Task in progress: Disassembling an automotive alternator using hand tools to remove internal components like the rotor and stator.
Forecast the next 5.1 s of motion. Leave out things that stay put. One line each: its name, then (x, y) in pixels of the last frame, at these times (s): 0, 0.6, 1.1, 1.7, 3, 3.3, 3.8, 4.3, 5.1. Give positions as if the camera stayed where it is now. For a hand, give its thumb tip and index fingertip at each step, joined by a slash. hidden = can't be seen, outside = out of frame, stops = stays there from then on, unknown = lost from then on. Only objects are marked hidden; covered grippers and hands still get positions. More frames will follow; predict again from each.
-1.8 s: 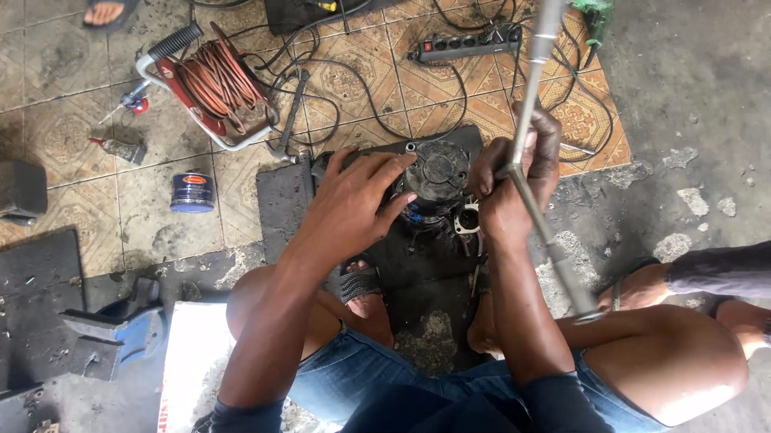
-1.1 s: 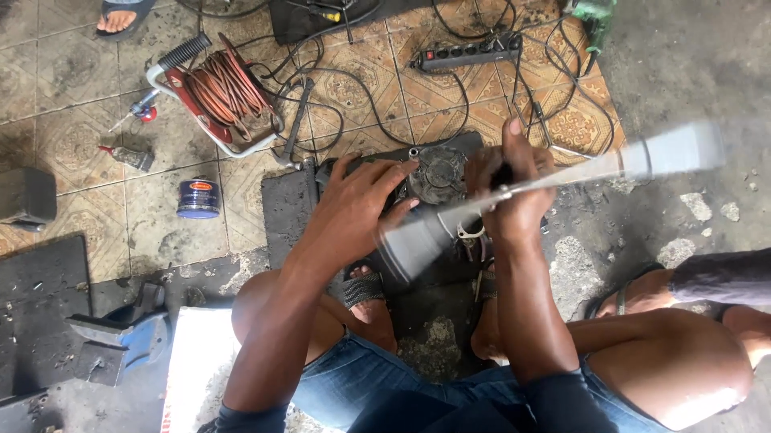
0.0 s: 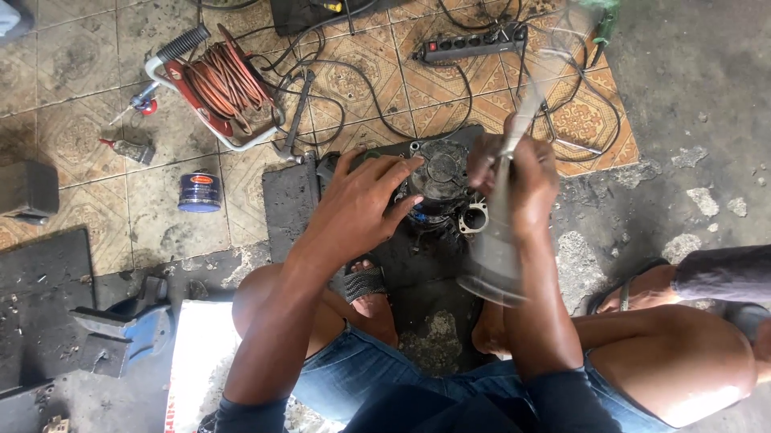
Y-shaped socket wrench: (506, 156) (492, 164) (523, 138) (505, 160) (535, 272) (548, 265) (562, 273) stops
long through bolt: hidden hidden hidden hidden (523, 124) (518, 125) (657, 142) (592, 154) hidden
left hand: (415, 196)/(420, 158) (414, 194)/(419, 157) (417, 192)/(420, 155) (465, 210)/(463, 187) (525, 137)/(507, 139) (519, 140)/(503, 142) (633, 163)/(620, 145) (531, 208)/(552, 129) (425, 204)/(452, 126)
right hand: (530, 124)/(484, 166) (494, 174)/(573, 130) (541, 132)/(489, 165) (528, 122)/(486, 171) (554, 272)/(542, 287) (555, 265)/(553, 269) (643, 173)/(649, 149) (569, 163)/(581, 154) (481, 221)/(481, 210)

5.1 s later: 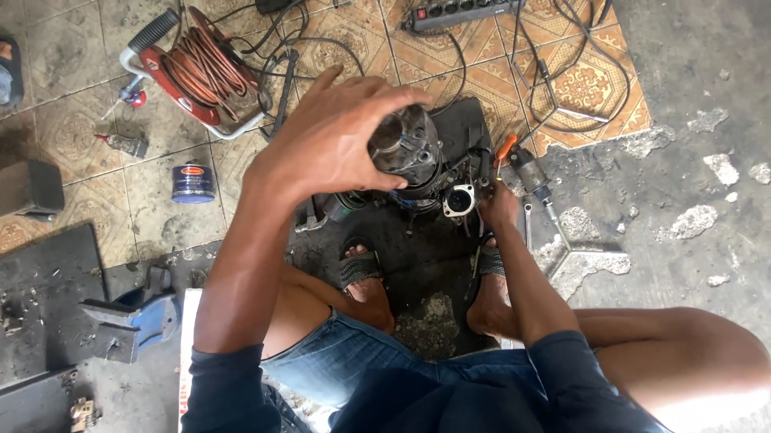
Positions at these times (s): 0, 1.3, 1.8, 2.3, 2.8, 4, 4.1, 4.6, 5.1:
round metal end cover: (402, 141) (379, 233) (361, 241) (361, 241) (361, 241) (361, 241) (361, 241) (361, 241) hidden
round brush holder plate: hidden (423, 158) (423, 158) (409, 153) (419, 149) (383, 151) (396, 161) (407, 170) (419, 179)
left hand: (391, 187)/(414, 100) (382, 245)/(379, 211) (392, 211)/(368, 176) (437, 177)/(396, 124) (447, 183)/(409, 118) (411, 181)/(375, 116) (426, 195)/(389, 123) (433, 205)/(407, 137) (436, 211)/(421, 144)
right hand: (484, 195)/(485, 184) (510, 182)/(514, 168) (529, 151)/(537, 135) (403, 158)/(402, 122) (408, 161)/(405, 116) (536, 111)/(525, 103) (533, 114)/(524, 106) (519, 126)/(510, 112) (457, 168)/(445, 154)

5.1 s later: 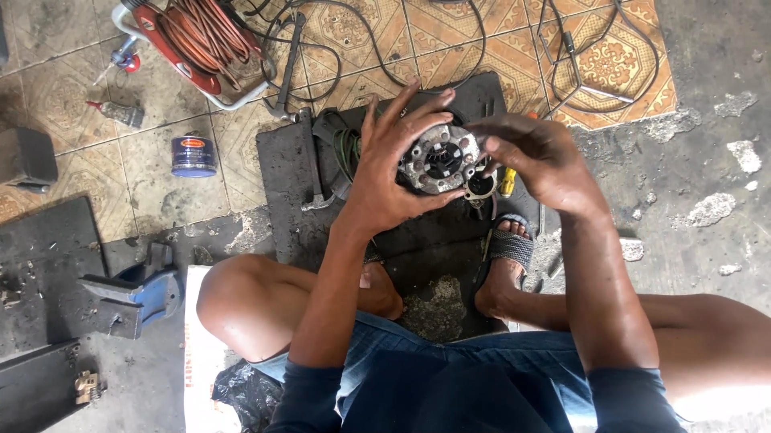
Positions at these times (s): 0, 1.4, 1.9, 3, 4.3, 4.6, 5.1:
round brush holder plate: (441, 159) (456, 185) (454, 186) (453, 194) (450, 189) (442, 185) (444, 190)
left hand: (460, 195)/(451, 122) (473, 228)/(472, 148) (471, 226)/(470, 153) (469, 226)/(469, 159) (465, 231)/(461, 155) (461, 230)/(454, 153) (461, 237)/(455, 153)
right hand: (489, 150)/(475, 134) (497, 180)/(458, 134) (492, 186)/(485, 152) (494, 192)/(481, 158) (489, 180)/(477, 152) (481, 181)/(477, 151) (479, 187)/(475, 159)

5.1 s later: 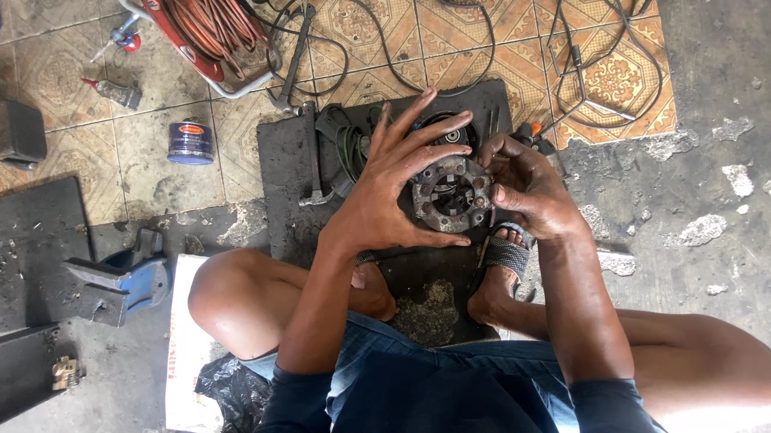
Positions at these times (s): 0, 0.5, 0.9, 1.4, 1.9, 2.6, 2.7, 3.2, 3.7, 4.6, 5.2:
round brush holder plate: (452, 195) (452, 196) (456, 197) (460, 200) (461, 203) (460, 199) (460, 199) (457, 194) (455, 194) (345, 220) (320, 226)
left hand: (470, 245)/(470, 160) (471, 250)/(469, 164) (476, 243)/(475, 161) (483, 240)/(486, 168) (483, 254)/(481, 165) (477, 240)/(478, 164) (476, 238)/(479, 164) (470, 229)/(477, 162) (464, 222)/(479, 166) (327, 213)/(290, 185) (315, 234)/(300, 215)
right hand: (493, 197)/(488, 166) (492, 199)/(487, 169) (491, 192)/(495, 165) (491, 192)/(497, 162) (499, 194)/(486, 166) (503, 196)/(503, 160) (503, 197)/(504, 161) (496, 190)/(499, 159) (493, 188)/(498, 162) (510, 137)/(508, 109) (536, 135)/(541, 111)

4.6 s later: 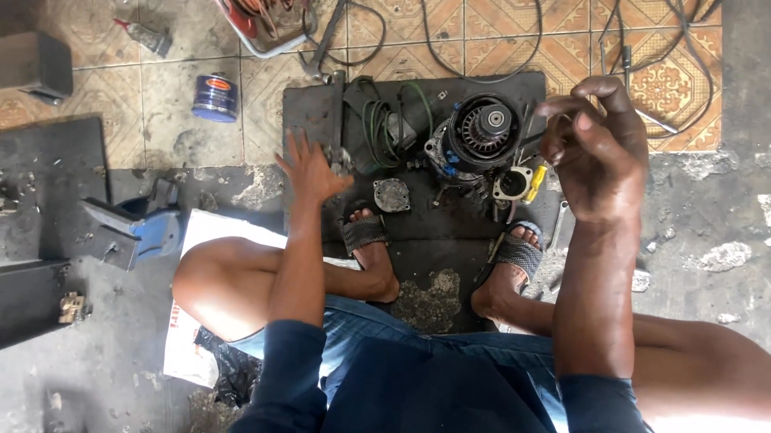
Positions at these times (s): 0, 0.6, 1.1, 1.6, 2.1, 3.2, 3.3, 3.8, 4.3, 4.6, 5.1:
round brush holder plate: (373, 189) (342, 193) (346, 187) stops
black cylindrical stator housing: (485, 131) (485, 131) (485, 131) (485, 131) (485, 131) (491, 122) (492, 122) (488, 124) (497, 124) (506, 125) (515, 128)
rotor with bearing: (492, 123) (492, 123) (492, 123) (492, 123) (506, 117) (500, 128) (500, 126) (497, 128) (501, 126) (514, 121) (514, 121)
left hand: (352, 180)/(318, 146) (336, 200)/(323, 179) (411, 134)/(395, 94) (431, 138)/(416, 94) (433, 133)/(418, 93) (512, 176)/(493, 87) (515, 172)/(491, 88) (515, 177)/(482, 74) (513, 168)/(486, 68) (505, 179)/(470, 74) (499, 174)/(478, 94)
right hand: (579, 120)/(582, 89) (606, 122)/(617, 96) (543, 142)/(552, 90) (538, 143)/(507, 94) (524, 132)/(503, 105) (542, 132)/(515, 116) (537, 132)/(513, 117) (536, 131)/(510, 117) (541, 142)/(508, 117) (590, 93)/(581, 57) (520, 175)/(547, 110)

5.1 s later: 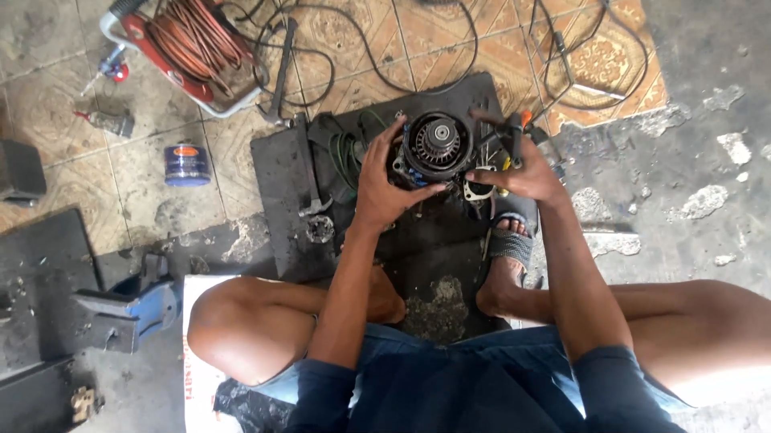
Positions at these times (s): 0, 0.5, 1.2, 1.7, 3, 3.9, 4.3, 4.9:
black cylindrical stator housing: (436, 146) (435, 148) (433, 152) (429, 152) (428, 146) (404, 141) (394, 224) (419, 239)
left hand: (444, 186)/(403, 119) (435, 188)/(401, 123) (433, 187)/(404, 125) (443, 193)/(387, 112) (462, 173)/(417, 103) (444, 180)/(381, 104) (442, 243)/(374, 176) (443, 261)/(410, 209)
right hand: (466, 182)/(473, 117) (442, 193)/(447, 120) (441, 192)/(458, 126) (472, 157)/(473, 138) (489, 138)/(485, 142) (513, 148)/(524, 145) (508, 208)/(521, 205) (474, 235)/(477, 230)

